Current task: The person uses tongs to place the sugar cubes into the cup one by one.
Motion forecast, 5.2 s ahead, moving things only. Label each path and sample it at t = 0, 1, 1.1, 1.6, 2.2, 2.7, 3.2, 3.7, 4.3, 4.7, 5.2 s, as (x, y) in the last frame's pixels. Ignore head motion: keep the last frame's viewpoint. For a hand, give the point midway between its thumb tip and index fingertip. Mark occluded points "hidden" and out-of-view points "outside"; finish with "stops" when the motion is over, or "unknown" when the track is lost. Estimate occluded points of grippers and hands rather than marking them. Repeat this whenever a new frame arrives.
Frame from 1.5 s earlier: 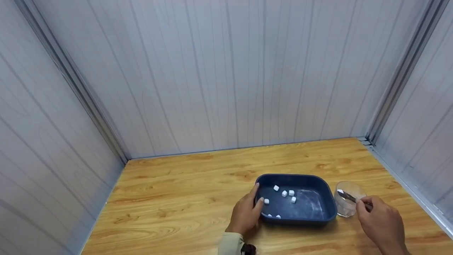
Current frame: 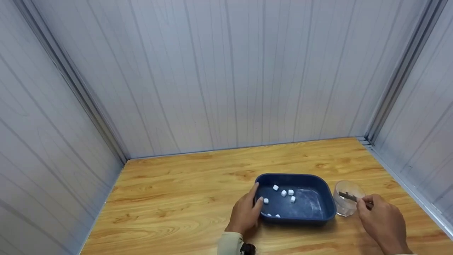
metal tongs: (354, 199) (350, 194) (346, 195) (324, 198) (311, 202) (307, 200) (306, 199) (303, 200) stops
right hand: (359, 200) (355, 197) (351, 197) (328, 200) (316, 204) (311, 202) (309, 200) (307, 200) stops

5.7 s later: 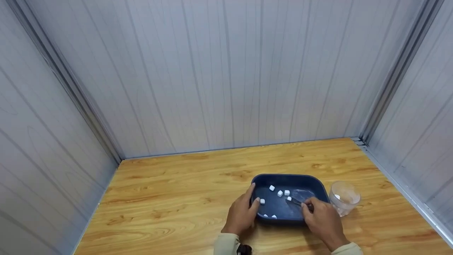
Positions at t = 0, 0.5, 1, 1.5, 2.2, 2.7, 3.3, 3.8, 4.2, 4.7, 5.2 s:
metal tongs: (299, 203) (299, 203) (300, 203) (300, 203) (302, 202) (305, 201) (309, 200) (312, 200) (314, 201) (318, 199) (320, 199)
white sugar cube: (289, 198) (289, 199) (290, 198) (291, 198) (292, 197) (295, 196) (298, 194) (301, 194) (302, 194) (305, 192) (307, 191)
right hand: (301, 203) (301, 204) (301, 203) (302, 203) (305, 202) (307, 202) (311, 201) (314, 201) (316, 201) (320, 200) (323, 201)

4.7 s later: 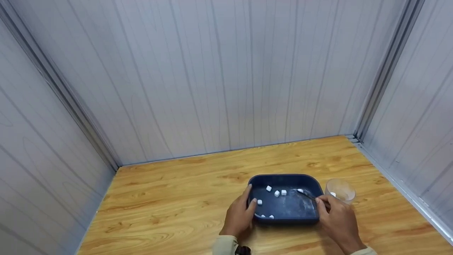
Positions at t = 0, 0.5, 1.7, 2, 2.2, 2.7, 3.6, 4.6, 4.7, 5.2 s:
metal tongs: (313, 198) (315, 197) (334, 191) (339, 190) (343, 191) (351, 193) (349, 195) stops
white sugar cube: (300, 191) (302, 190) (319, 181) (324, 180) (329, 180) (337, 183) (338, 189) (336, 191) hidden hidden
right hand: (315, 198) (318, 199) (337, 193) (344, 192) (348, 193) (356, 195) (354, 196) stops

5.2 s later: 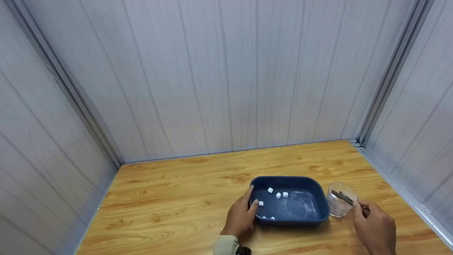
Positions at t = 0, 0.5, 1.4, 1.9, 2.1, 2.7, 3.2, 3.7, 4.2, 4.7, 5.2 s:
metal tongs: (349, 200) (347, 197) (323, 199) (311, 201) (308, 200) (297, 200) (291, 197) (287, 198) stops
right hand: (354, 202) (354, 200) (328, 201) (315, 202) (312, 202) (299, 199) (293, 197) (288, 198) (287, 198) (286, 201) (287, 204)

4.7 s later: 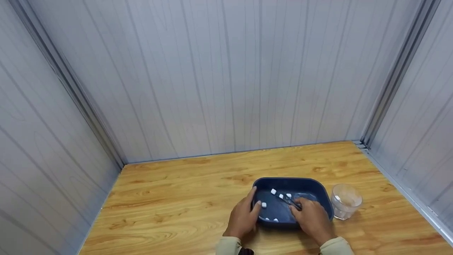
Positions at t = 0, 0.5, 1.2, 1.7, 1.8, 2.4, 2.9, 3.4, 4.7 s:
metal tongs: (290, 202) (289, 202) (291, 201) (295, 201) (296, 200) (300, 199) (305, 200) (309, 198) (320, 196)
white sugar cube: (281, 196) (281, 196) (283, 197) (287, 196) (287, 195) (292, 192) (296, 193) (299, 191) (309, 188)
right hand: (289, 202) (290, 205) (294, 205) (299, 204) (299, 203) (304, 202) (308, 203) (313, 203) (324, 201)

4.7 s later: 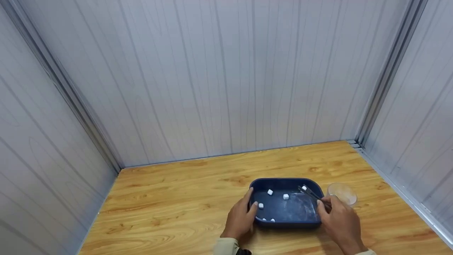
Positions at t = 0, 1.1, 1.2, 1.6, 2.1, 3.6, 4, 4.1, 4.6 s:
metal tongs: (315, 196) (328, 196) (329, 196) (335, 196) (340, 196) (350, 199) stops
white sugar cube: (304, 188) (316, 187) (318, 186) (324, 186) (329, 185) (340, 188) (342, 190) (341, 191) (340, 194)
right hand: (319, 200) (333, 201) (333, 201) (340, 202) (345, 202) (355, 206) stops

